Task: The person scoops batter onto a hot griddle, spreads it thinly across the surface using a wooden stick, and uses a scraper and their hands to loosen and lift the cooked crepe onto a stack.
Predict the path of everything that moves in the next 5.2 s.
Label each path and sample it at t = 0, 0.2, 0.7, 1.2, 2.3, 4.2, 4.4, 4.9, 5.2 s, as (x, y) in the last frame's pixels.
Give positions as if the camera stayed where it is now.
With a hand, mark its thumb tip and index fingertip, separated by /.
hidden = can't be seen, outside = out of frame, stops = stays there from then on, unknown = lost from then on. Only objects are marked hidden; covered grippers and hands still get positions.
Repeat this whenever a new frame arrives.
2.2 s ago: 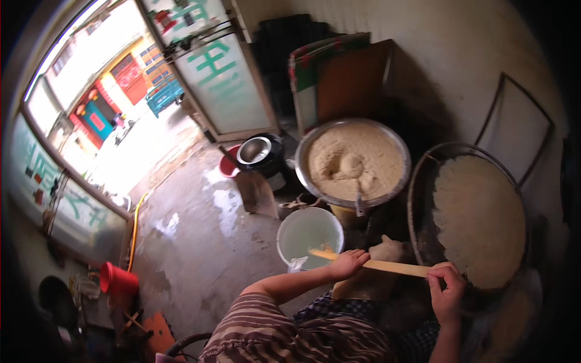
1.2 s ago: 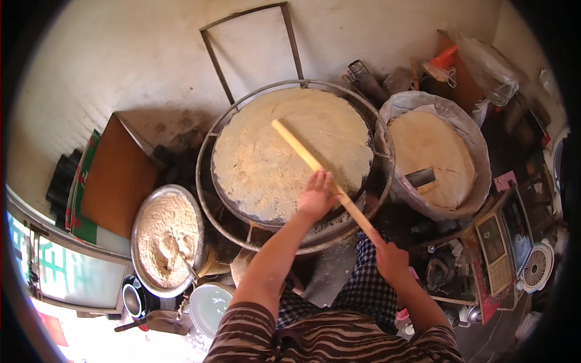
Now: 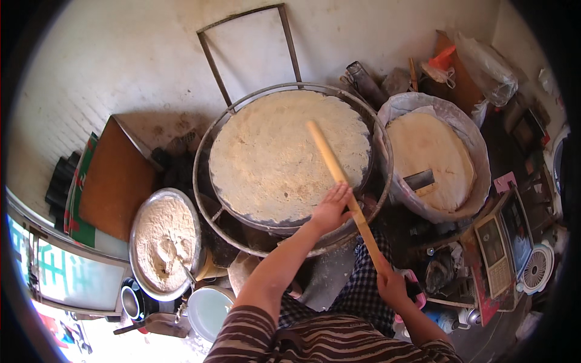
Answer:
long flat wooden stick: (347, 194) (335, 199) (293, 234) (356, 226) (286, 212) (306, 231) (276, 240) (324, 195) (295, 194)
left hand: (349, 211)/(346, 188) (335, 199)/(335, 185) (297, 240)/(290, 223) (358, 238)/(360, 221) (282, 201)/(280, 191) (312, 239)/(311, 223) (277, 239)/(272, 224) (327, 209)/(324, 190) (303, 206)/(297, 190)
right hand: (375, 273)/(376, 254) (362, 273)/(360, 254) (351, 293)/(347, 274) (386, 309)/(387, 288) (328, 268)/(320, 250) (359, 304)/(354, 283) (333, 293)/(324, 274) (358, 262)/(355, 243) (333, 250)/(327, 235)

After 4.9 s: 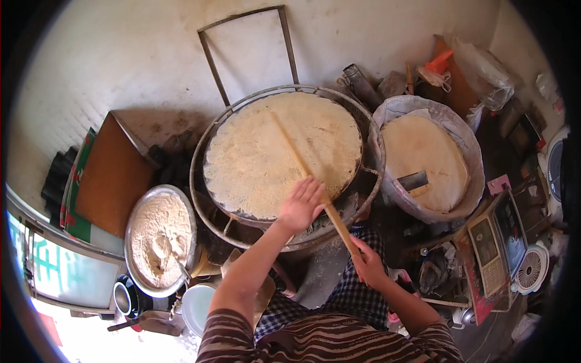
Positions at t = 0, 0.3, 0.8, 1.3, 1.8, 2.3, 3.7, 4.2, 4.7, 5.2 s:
long flat wooden stick: (318, 192) (291, 190) (215, 295) (181, 341) (191, 342) stops
metal scraper with wooden grip: (414, 183) (414, 183) (414, 183) (410, 186) (430, 185) (337, 200) (273, 223) (280, 220) (282, 214) (268, 216)
left hand: (320, 206)/(318, 187) (297, 203)/(291, 188) (152, 284)/(149, 278) (172, 333)/(182, 332) (160, 275)/(154, 276) (217, 225)/(223, 228) (281, 246)/(287, 244) (250, 240)/(260, 240) (236, 234)/(248, 235) (271, 276)/(265, 268)
right hand: (351, 259)/(348, 240) (326, 247)/(320, 232) (405, 185)/(409, 176) (412, 189)/(419, 188) (428, 189)/(430, 186) (357, 202)/(353, 195) (290, 220)/(288, 220) (295, 217)/(294, 218) (297, 212)/(294, 213) (280, 212)/(281, 213)

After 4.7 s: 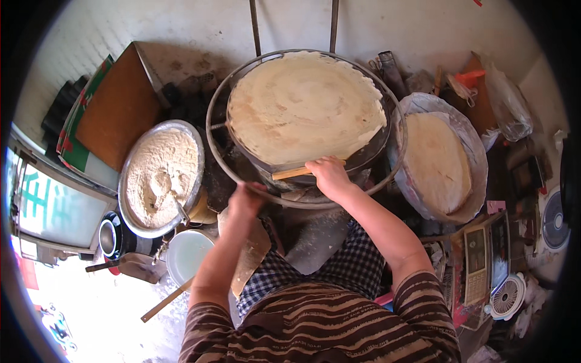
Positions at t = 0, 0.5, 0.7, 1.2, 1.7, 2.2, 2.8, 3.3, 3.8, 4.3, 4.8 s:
metal scraper with wooden grip: (303, 169) (289, 167) (285, 166) (297, 141) (278, 163) (276, 160) (329, 176) (317, 174) (324, 139) (377, 183) (337, 164)
large thin crepe: (305, 107) (307, 107) (307, 107) (312, 94) (311, 101) (311, 102) (307, 100) (315, 94) (314, 100) (318, 100) (317, 75)
left hand: (243, 183)/(254, 187) (271, 233)/(265, 224) (274, 238)/(269, 228) (232, 201)/(231, 195) (229, 197)/(227, 192) (221, 195)/(219, 188) (275, 150)/(276, 144) (335, 124)/(337, 110) (228, 144)/(233, 122) (266, 128)/(269, 123) (294, 57)/(291, 56)
right hand: (315, 171)/(311, 172) (299, 167)/(298, 169) (294, 169)/(293, 170) (300, 150)/(300, 149) (284, 169)/(284, 166) (282, 168)/(282, 165) (341, 187)/(338, 173) (328, 183)/(325, 172) (341, 152)/(339, 144) (390, 195)/(389, 183) (346, 176)/(345, 162)

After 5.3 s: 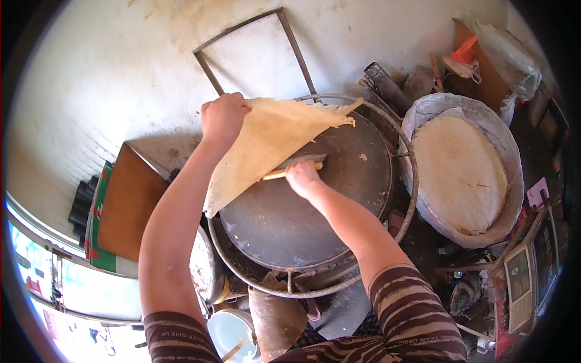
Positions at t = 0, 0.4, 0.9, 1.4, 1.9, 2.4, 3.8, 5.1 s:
metal scraper with wooden grip: (294, 167) (350, 176) (414, 252) (443, 270) (505, 278) (463, 241) (458, 219) (458, 219)
large thin crepe: (265, 141) (273, 122) (299, 183) (386, 198) (465, 155) (456, 171) stops
brown burlap cloth: (276, 319) (276, 319) (276, 319) (276, 319) hidden hidden (262, 311) (382, 194)
left hand: (246, 109)/(241, 107) (239, 136)/(237, 136) (340, 217)/(338, 211) (435, 155)/(431, 152) (418, 97)/(421, 96) (430, 203)/(430, 203) (278, 322)/(283, 319) unknown
right hand: (293, 175)/(296, 175) (354, 186)/(353, 177) (426, 265)/(426, 253) (450, 292)/(455, 280) (492, 294)/(498, 289) (463, 254)/(466, 248) (289, 326)/(284, 324) (379, 195)/(380, 194)

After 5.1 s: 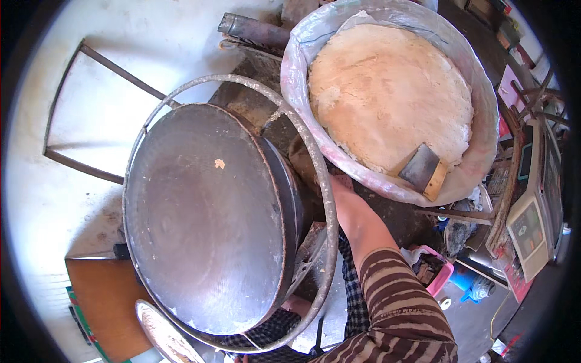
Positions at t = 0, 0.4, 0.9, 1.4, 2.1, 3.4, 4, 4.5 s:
metal ladle: (194, 352) (194, 352) (194, 352) (194, 352) (194, 352) (194, 352) (192, 352) outside
brown burlap cloth: (307, 163) (306, 171) (306, 173) (299, 178) (313, 326) (270, 349) stops
right hand: (303, 169)/(304, 166) (307, 168)/(309, 163) (313, 171)/(317, 162) (337, 139)/(340, 126) (293, 355)/(278, 347) outside outside outside

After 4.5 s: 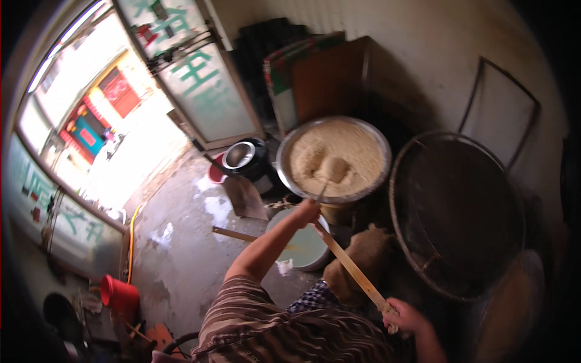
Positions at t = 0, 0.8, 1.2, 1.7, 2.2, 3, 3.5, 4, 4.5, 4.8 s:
metal ladle: (328, 182) (309, 167) (338, 180) (347, 176) (345, 160) (461, 213) (456, 240) (377, 149) (325, 176) (325, 176)
wooden spreading stick with wrapped handle: (352, 268) (380, 216) (381, 209) (389, 221) (407, 223) (469, 287) (462, 290) (447, 268) (434, 270) (430, 262)
left hand: (323, 206)/(322, 208) (289, 191)/(298, 173) (332, 200)/(329, 200) (344, 187)/(345, 188) (332, 183)/(340, 181) (403, 257)/(419, 235) (399, 238)/(426, 233) (341, 196)/(350, 178) (348, 207)/(346, 196) (390, 212)/(391, 218)
right hand: (384, 319)/(381, 311) (398, 261)/(400, 248) (393, 236)/(392, 231) (395, 266)/(399, 251) (406, 285)/(415, 267) (440, 333)/(448, 323) (438, 329)/(440, 325) (427, 316)/(430, 312) (416, 304)/(417, 313) (406, 307)/(409, 308)

